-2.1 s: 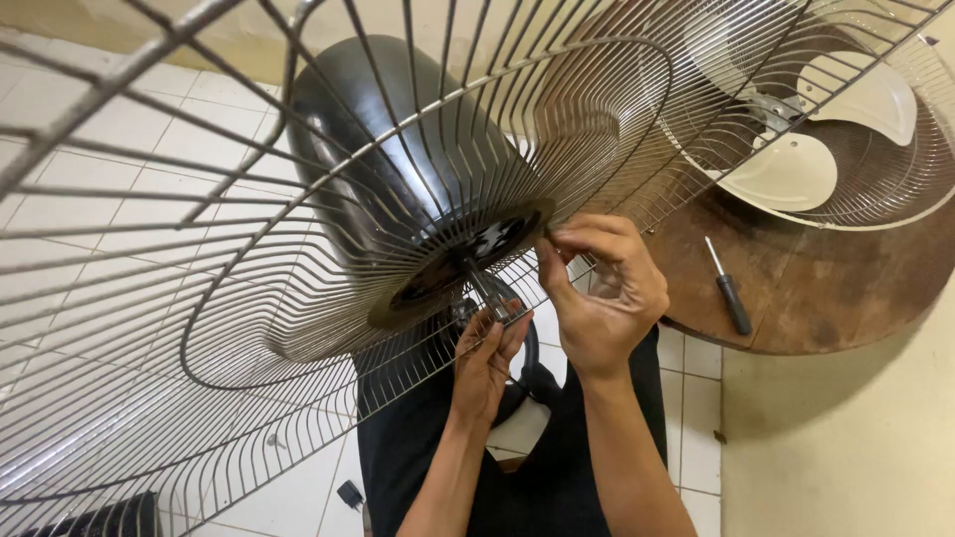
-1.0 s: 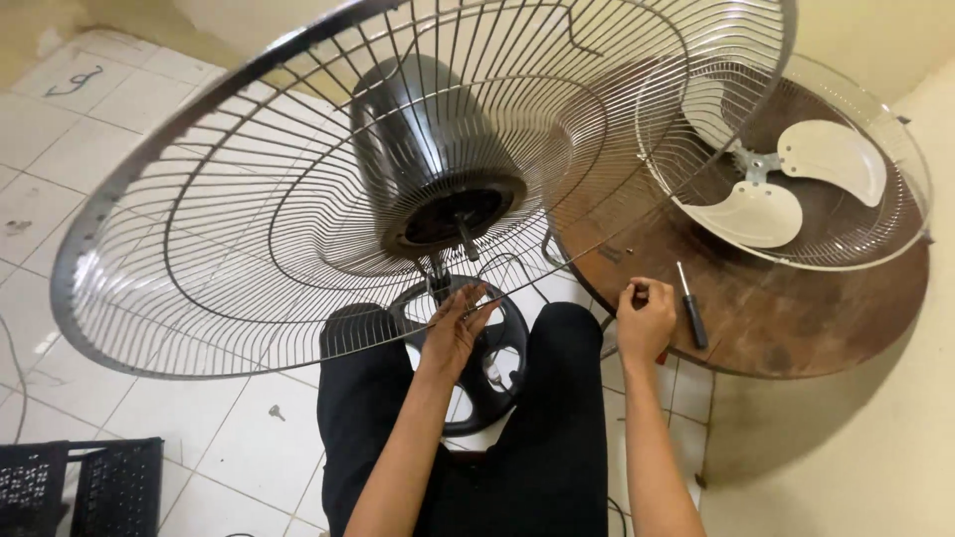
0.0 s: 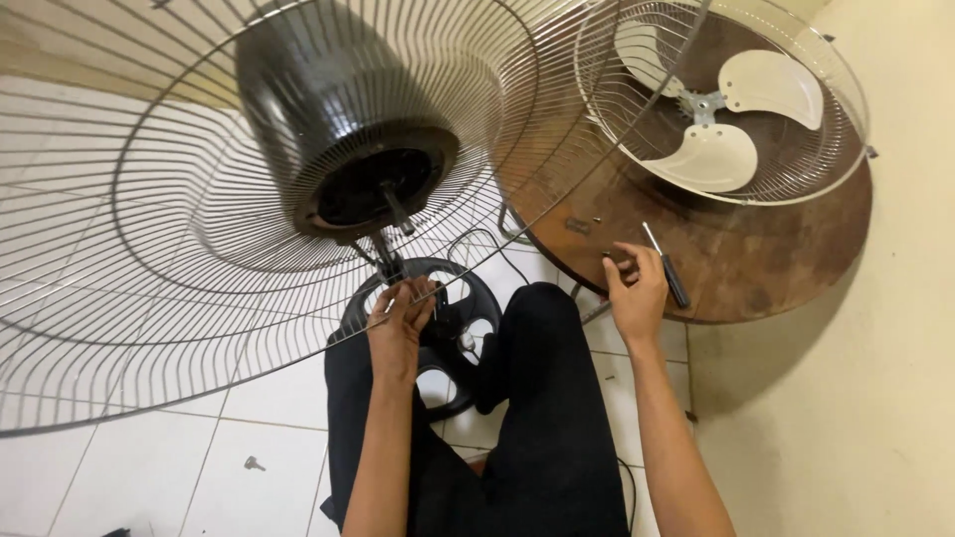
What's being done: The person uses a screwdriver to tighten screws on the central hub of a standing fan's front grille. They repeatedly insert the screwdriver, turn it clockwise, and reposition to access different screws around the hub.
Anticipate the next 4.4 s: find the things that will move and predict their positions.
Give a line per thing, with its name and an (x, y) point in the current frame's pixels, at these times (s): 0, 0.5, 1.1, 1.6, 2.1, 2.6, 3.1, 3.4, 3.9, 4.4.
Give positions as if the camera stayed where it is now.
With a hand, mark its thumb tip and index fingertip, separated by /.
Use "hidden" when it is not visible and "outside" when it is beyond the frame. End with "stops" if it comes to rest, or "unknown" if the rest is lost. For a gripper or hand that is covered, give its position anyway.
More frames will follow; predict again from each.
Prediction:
black-handled screwdriver: (667, 267) (652, 253) hidden hidden hidden outside (219, 254) (533, 257) (662, 261) (643, 268)
large dark wire fan grille: (370, 176) (359, 185) (396, 173) (405, 181) (404, 177) (402, 170) (407, 167) (394, 170) (376, 179) (373, 175)
left hand: (403, 288)/(410, 283) (396, 301)/(398, 286) (375, 304)/(375, 281) (379, 305)/(382, 280) (379, 307)/(382, 284) (378, 311)/(380, 286) (373, 307)/(379, 284) (375, 307)/(381, 284) (381, 305)/(384, 285) (383, 305)/(388, 285)
right hand: (606, 261)/(617, 244) (653, 264)/(668, 257) (473, 278)/(489, 247) (435, 256)/(451, 231) (459, 225)/(430, 223) (410, 238)/(420, 208) (419, 237)/(428, 188) (574, 270)/(589, 232) (662, 268)/(674, 252) (504, 259)/(531, 235)

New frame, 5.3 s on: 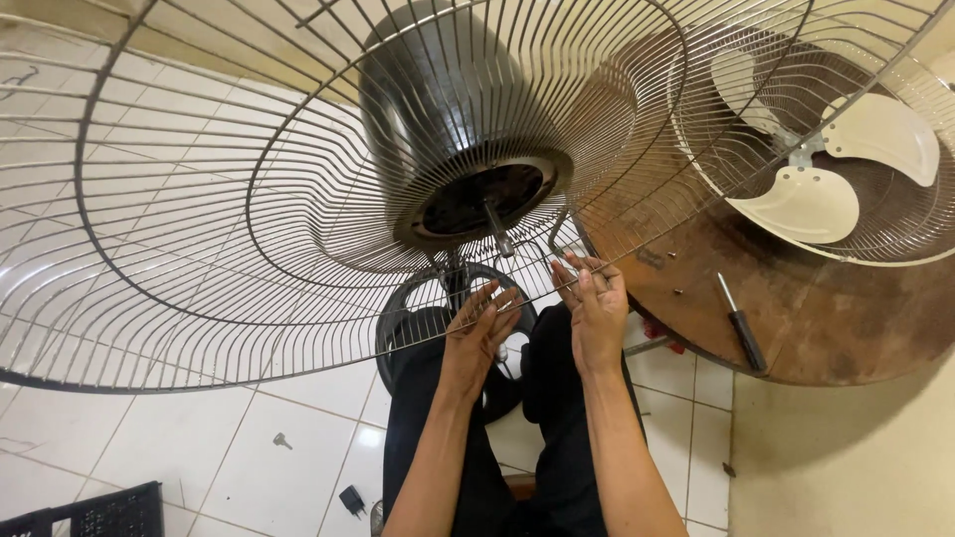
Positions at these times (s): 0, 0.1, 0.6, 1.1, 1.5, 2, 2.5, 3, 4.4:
large dark wire fan grille: (477, 191) (478, 192) (473, 191) (471, 194) (455, 195) (453, 195) (458, 196) (468, 194) hidden
small metal screw: (673, 255) (673, 255) (673, 255) (673, 255) (673, 255) (673, 255) (671, 257) (672, 270) (538, 197)
right hand: (584, 272)/(588, 260) (581, 273)/(584, 261) (577, 277)/(579, 255) (656, 299)/(672, 278) (684, 314)/(694, 293) (676, 279)/(689, 262) (670, 258)/(676, 252) (674, 283)/(686, 271) (544, 207)/(556, 204)

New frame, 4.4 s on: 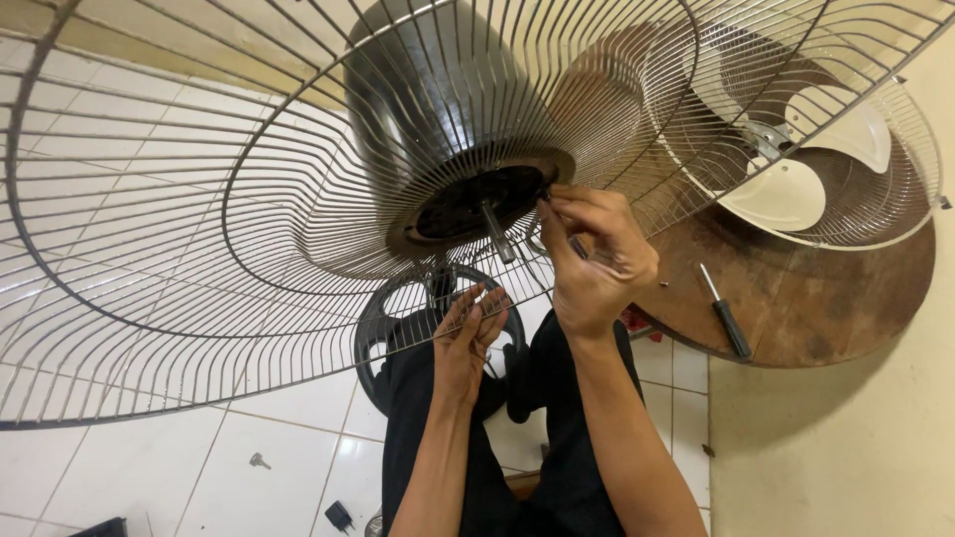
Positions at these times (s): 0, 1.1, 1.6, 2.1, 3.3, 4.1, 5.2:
right hand: (541, 203)/(555, 199) (545, 199)/(559, 190) (540, 193)/(548, 189) (541, 194)/(560, 186) (548, 199)/(558, 195) (541, 196)/(550, 187) (726, 323)/(739, 316)

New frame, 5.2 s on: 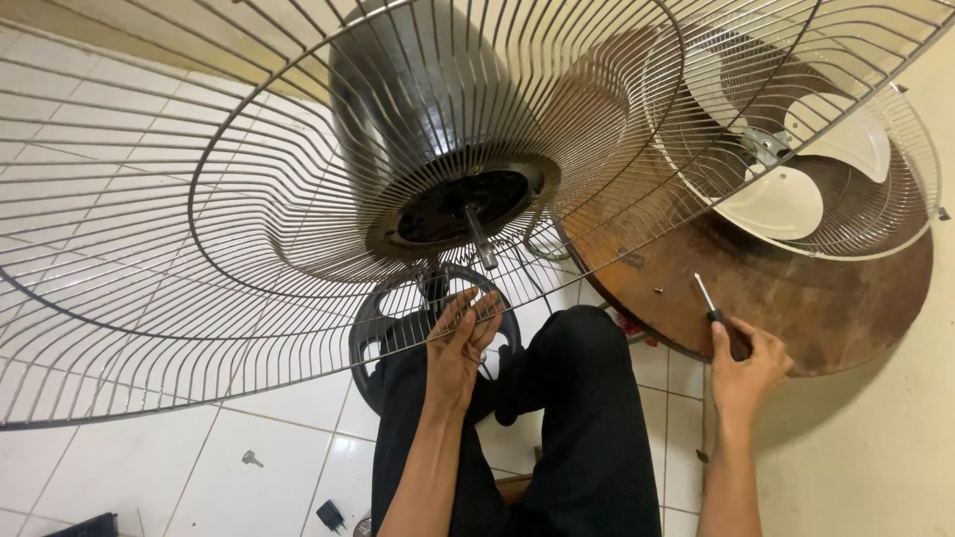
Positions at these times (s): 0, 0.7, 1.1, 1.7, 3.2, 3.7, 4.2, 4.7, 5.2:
black-handled screwdriver: (716, 319) (606, 315) (582, 279) (577, 275) (581, 270) (579, 272) (577, 260) (570, 254) (567, 256)
large dark wire fan grille: (458, 200) (457, 201) (455, 199) (457, 198) (462, 193) (470, 190) (476, 183) (462, 184) (461, 181)
left hand: (470, 311)/(477, 292) (469, 311)/(476, 290) (467, 309)/(474, 288) (468, 309)/(474, 288) (466, 310)/(472, 287) (468, 311)/(473, 286) (461, 314)/(460, 280) (455, 313)/(455, 280) (435, 304)/(457, 284)
right hand: (719, 330)/(732, 324) (605, 339)/(622, 316) (577, 301)/(592, 284) (573, 298)/(587, 280) (581, 283)/(592, 280) (579, 289)/(604, 274) (577, 280)/(595, 276) (591, 269)/(579, 273) (573, 282)/(582, 273)

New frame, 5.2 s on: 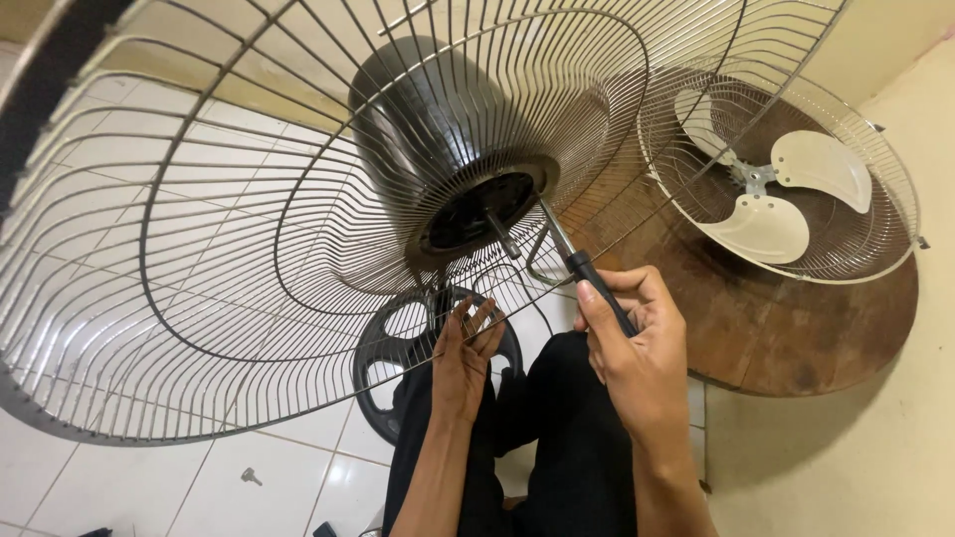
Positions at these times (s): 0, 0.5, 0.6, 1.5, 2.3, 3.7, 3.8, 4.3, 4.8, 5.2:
black-handled screwdriver: (582, 265) (585, 266) (583, 267) (581, 287) (581, 274) stops
right hand: (585, 291)/(593, 284) (591, 284)/(595, 282) (589, 287)/(593, 285) (584, 309)/(581, 313) (577, 300)/(592, 293) (576, 302)/(596, 291) (579, 299)/(594, 292) (575, 301)/(592, 296) (579, 297)/(588, 290) (601, 289)/(592, 302)

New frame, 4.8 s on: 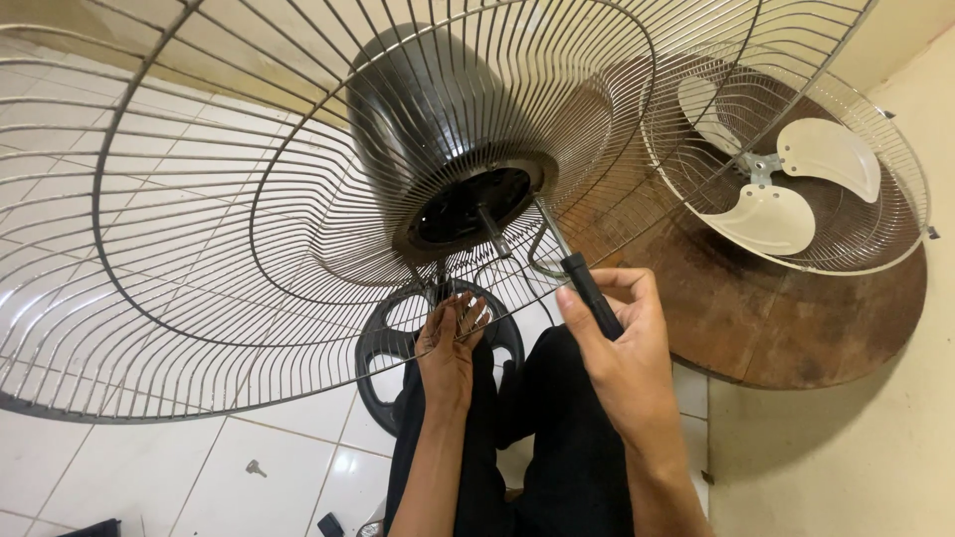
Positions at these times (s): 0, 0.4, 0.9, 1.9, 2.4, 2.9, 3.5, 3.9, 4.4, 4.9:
right hand: (573, 290)/(583, 283) (595, 282)/(586, 296) (569, 294)/(582, 290) (605, 271)/(586, 296) (581, 286)/(585, 288) (587, 288)/(594, 279) (581, 288)/(592, 277) (607, 271)/(573, 282) (605, 279)/(600, 285) (585, 294)/(585, 298)

